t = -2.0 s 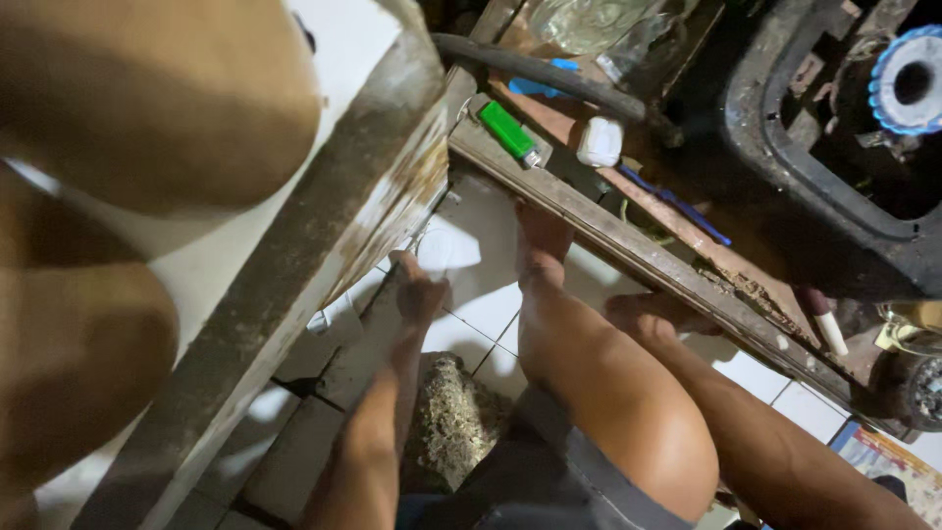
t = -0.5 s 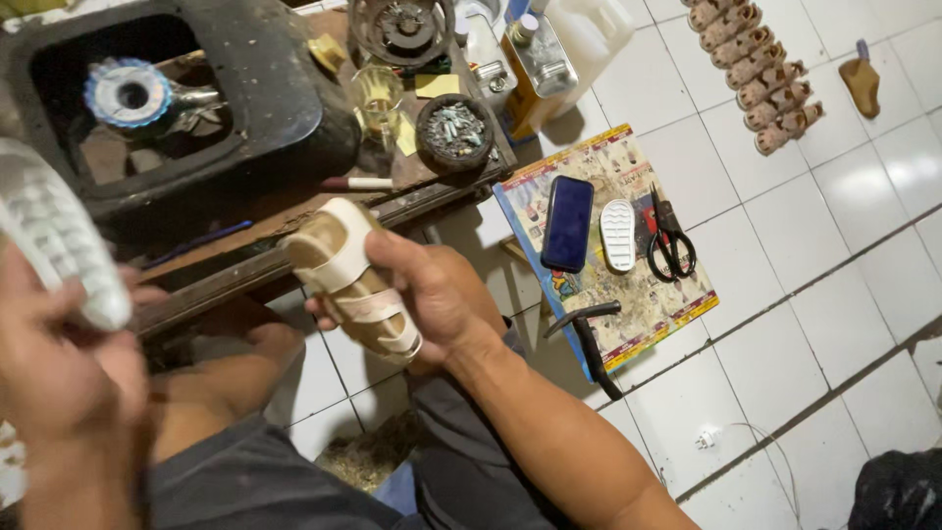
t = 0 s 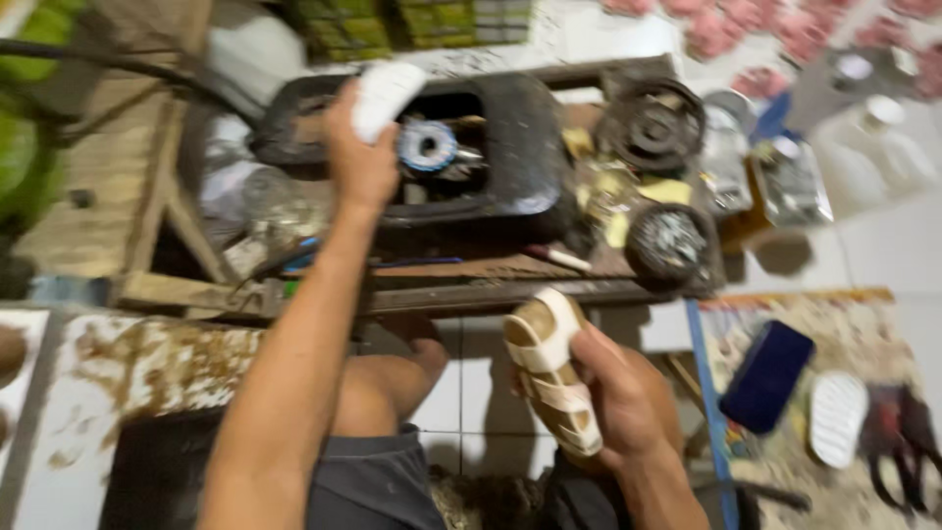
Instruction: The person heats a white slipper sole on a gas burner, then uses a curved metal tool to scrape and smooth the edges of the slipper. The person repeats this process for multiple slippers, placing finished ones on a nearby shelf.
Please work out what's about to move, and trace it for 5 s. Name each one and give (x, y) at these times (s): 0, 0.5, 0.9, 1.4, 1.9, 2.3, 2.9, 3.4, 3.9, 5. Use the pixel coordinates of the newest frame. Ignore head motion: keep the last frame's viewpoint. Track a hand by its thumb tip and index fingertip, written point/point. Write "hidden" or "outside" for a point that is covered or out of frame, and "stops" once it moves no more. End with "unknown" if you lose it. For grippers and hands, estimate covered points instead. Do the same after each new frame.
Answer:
white slipper sole: (386, 99) (393, 105) (354, 126) (408, 109) (406, 120) (373, 104) (389, 142) (302, 147) (319, 152) (308, 158)
cream sandal upper on wooden last: (555, 371) (532, 362) (535, 349) (552, 359) (553, 362) (559, 356) (502, 167) (390, 99) (459, 135) (448, 151)
left hand: (397, 111)/(353, 53) (404, 124)/(360, 62) (363, 127)/(365, 114) (425, 129)/(384, 75) (426, 147)/(366, 80) (397, 136)/(368, 88) (385, 155)/(331, 109) (299, 141)/(298, 129) (310, 142)/(320, 128) (272, 132)/(288, 119)
right hand: (577, 334)/(535, 319) (556, 318)/(513, 313) (570, 305)/(514, 305) (586, 314)/(527, 313) (590, 324)/(545, 322) (596, 320)/(541, 314) (498, 144)/(502, 139) (380, 104)/(385, 67) (437, 129)/(450, 102) (437, 138)/(453, 128)

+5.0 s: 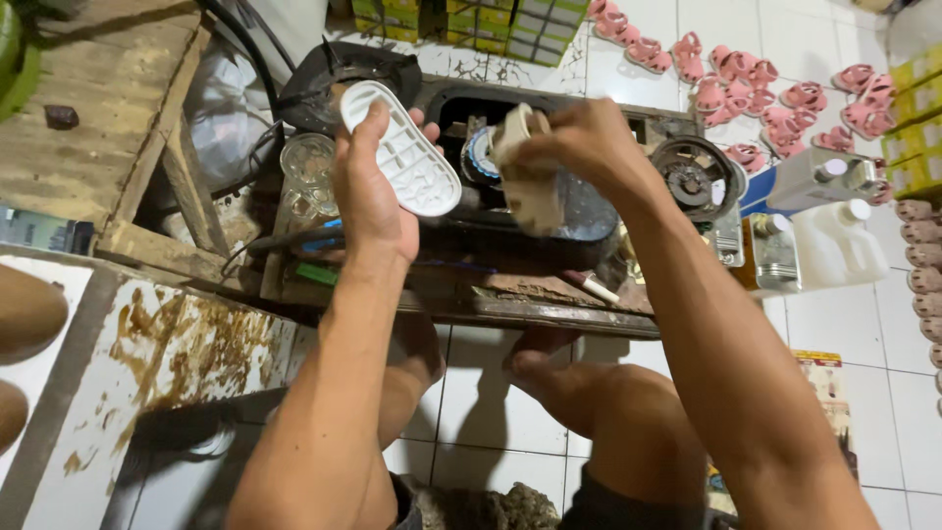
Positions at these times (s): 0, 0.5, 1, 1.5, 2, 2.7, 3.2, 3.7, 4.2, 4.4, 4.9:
white slipper sole: (400, 147) (501, 366) (509, 519) (505, 516) outside outside outside outside outside outside outside
cream sandal upper on wooden last: (527, 169) (630, 450) outside outside outside outside outside outside outside outside outside
left hand: (377, 112)/(385, 100) (434, 322)/(500, 296) (469, 529)/(506, 451) outside/(508, 475) outside/(498, 528) outside outside outside outside outside outside
right hand: (524, 155)/(534, 147) (679, 419)/(604, 389) outside/(592, 509) outside/(570, 513) outside outside outside outside outside outside outside

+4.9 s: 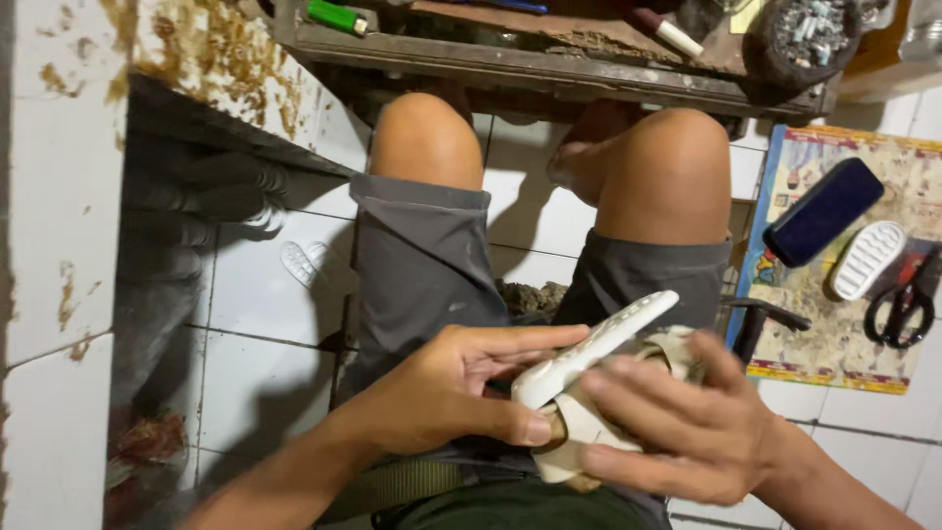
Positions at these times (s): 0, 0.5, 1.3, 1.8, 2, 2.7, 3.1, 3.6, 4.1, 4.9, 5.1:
white slipper sole: (596, 347) (571, 391) (549, 389) (555, 408) (555, 423) (594, 256) (621, 160) (613, 142) (592, 203) (606, 322) (606, 327)
cream sandal upper on wooden last: (611, 412) (579, 462) (555, 456) (557, 463) (557, 476) (548, 231) (628, 120) (623, 113) (604, 178) (561, 339) (564, 348)
left hand: (533, 426)/(575, 338) (535, 392)/(582, 378) (508, 401)/(542, 395) (535, 461)/(552, 413) (546, 483)/(557, 422) (580, 297)/(560, 186) (618, 191)/(629, 80) (657, 162)/(652, 84) (612, 223)/(623, 154) (533, 290)/(571, 251) (554, 326)/(580, 271)
right hand: (625, 430)/(633, 376) (605, 468)/(620, 384) (557, 459)/(585, 401) (552, 476)/(611, 387) (557, 482)/(620, 375) (558, 360)/(604, 287) (661, 185)/(729, 110) (659, 168)/(679, 124) (651, 225)/(601, 255) (613, 349)/(627, 264) (621, 339)/(622, 278)

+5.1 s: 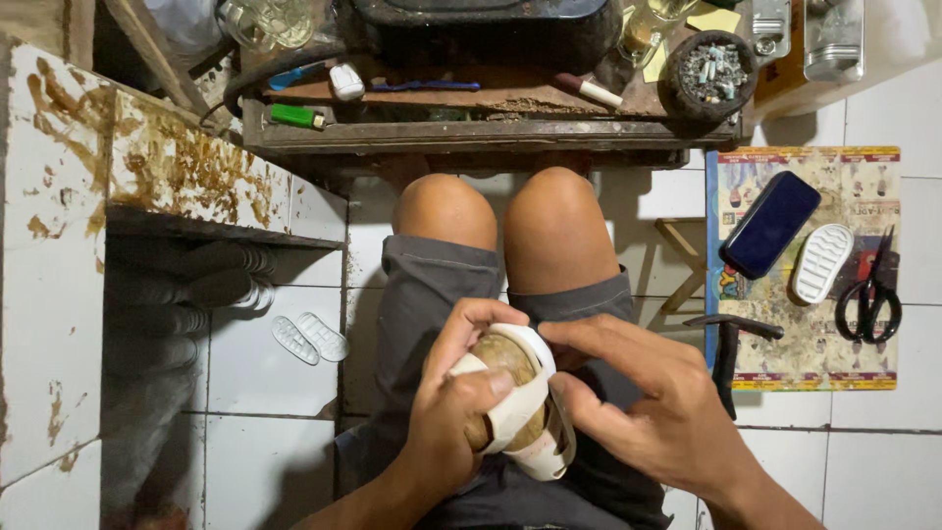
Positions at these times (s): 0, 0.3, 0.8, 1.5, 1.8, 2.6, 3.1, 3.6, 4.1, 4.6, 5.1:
white slipper sole: (548, 375) (554, 379) (548, 351) (562, 354) (561, 355) (553, 343) (556, 349) (558, 351) (554, 339) (605, 447) (575, 373)
cream sandal upper on wooden last: (512, 400) (518, 408) (526, 389) (526, 370) (525, 366) (515, 352) (517, 359) (520, 357) (522, 347) (558, 460) (540, 388)
curved metal cobbler's hammer: (727, 342) (727, 342) (727, 342) (729, 353) (667, 350) (674, 364) (681, 394) (693, 441) (681, 440) (706, 407) (685, 330)
left hand: (497, 383)/(521, 326) (514, 401)/(526, 339) (546, 415)/(523, 332) (529, 383)/(528, 305) (510, 345)/(535, 301) (503, 332)/(540, 297) (504, 336)/(537, 298) (506, 326)/(532, 291) (468, 300)/(495, 275) (549, 477)/(569, 420) (556, 419)/(549, 361)
right hand: (564, 384)/(554, 329) (570, 386)/(556, 341) (589, 411)/(578, 357) (703, 328)/(701, 317) (635, 326)/(593, 316) (611, 361)/(574, 351) (620, 394)/(582, 381) (621, 433)/(594, 408) (646, 435)/(604, 400) (708, 383)/(635, 378) (644, 351)/(598, 347)

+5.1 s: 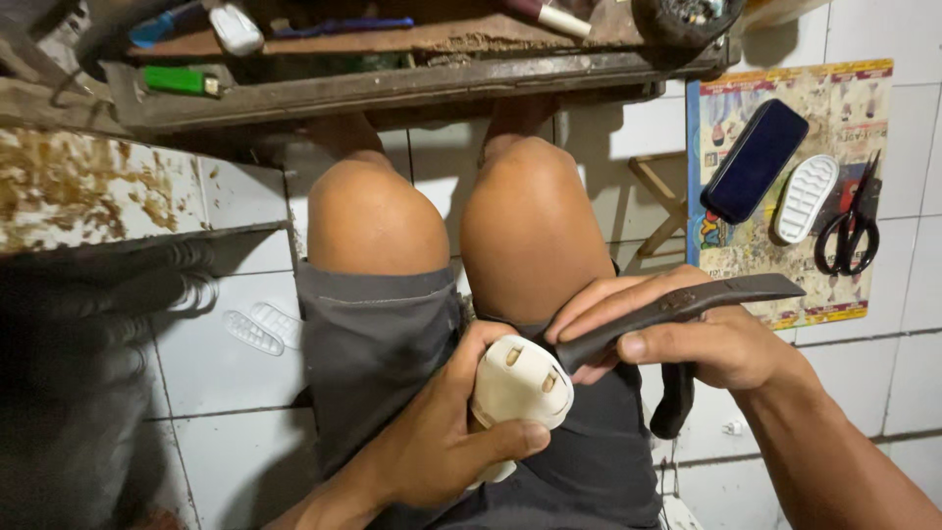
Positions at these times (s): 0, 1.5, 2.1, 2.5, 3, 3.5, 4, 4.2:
white slipper sole: (556, 375) (551, 366) (556, 362) (551, 358) (544, 341) (554, 354) (562, 369) (564, 375)
cream sandal upper on wooden last: (518, 397) (506, 392) (509, 383) (506, 380) (498, 372) (508, 383) (511, 397) (513, 403)
curved metal cobbler's hammer: (677, 315) (695, 397) (703, 424) (695, 463) (691, 452) (705, 418) (702, 437) (712, 430)
left hand: (538, 436)/(525, 360) (507, 360)/(526, 343) (507, 345)/(526, 330) (494, 330)/(524, 332) (508, 347)/(523, 333) (511, 347)/(530, 334) (519, 370)/(538, 356) (525, 378)/(540, 360)
right hand: (635, 352)/(579, 343) (611, 407)/(581, 373) (621, 443)/(583, 409) (615, 456)/(589, 411) (596, 445)/(566, 399) (618, 441)/(582, 403) (633, 430)/(603, 380) (627, 436)/(591, 391)

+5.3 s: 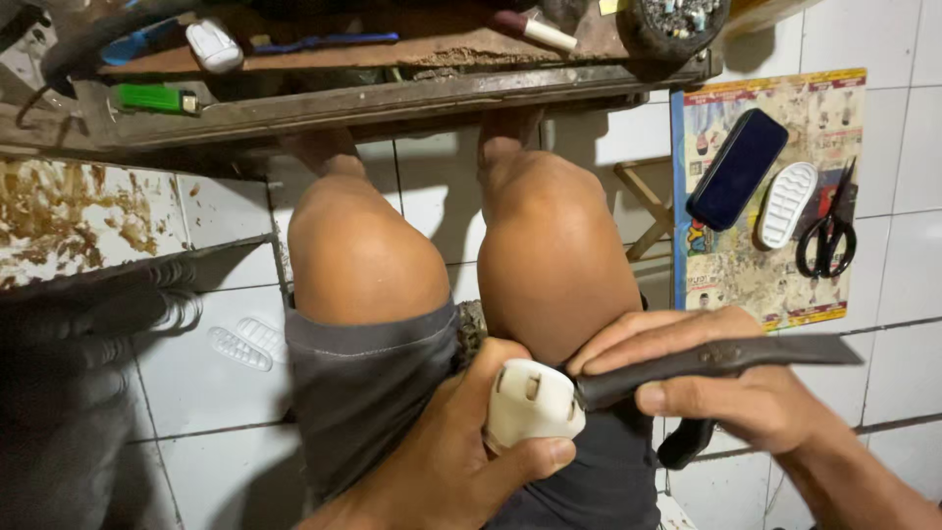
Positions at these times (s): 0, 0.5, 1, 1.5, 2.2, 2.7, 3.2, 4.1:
white slipper sole: (559, 383) (563, 393) (554, 426) (490, 304) (494, 290) (499, 314) (510, 324) (538, 374)
cream sandal upper on wooden last: (530, 409) (529, 419) (501, 442) (440, 329) (450, 318) (451, 339) (465, 350) (491, 394)
curved metal cobbler's hammer: (712, 362) (704, 350) (729, 363) (643, 426) (674, 432) (663, 434) (668, 410) (703, 436)
left hand: (563, 451)/(538, 392) (560, 460)/(538, 406) (523, 443)/(479, 362) (454, 359)/(401, 268) (475, 308)/(388, 245) (481, 342)/(397, 254) (515, 370)/(419, 282) (464, 376)/(470, 296)
right hand: (651, 409)/(597, 379) (650, 416)/(592, 388) (690, 402)/(622, 375) (630, 414)/(568, 369) (595, 404)/(567, 358) (614, 428)/(570, 389) (602, 407)/(563, 382) (626, 438)/(589, 403)

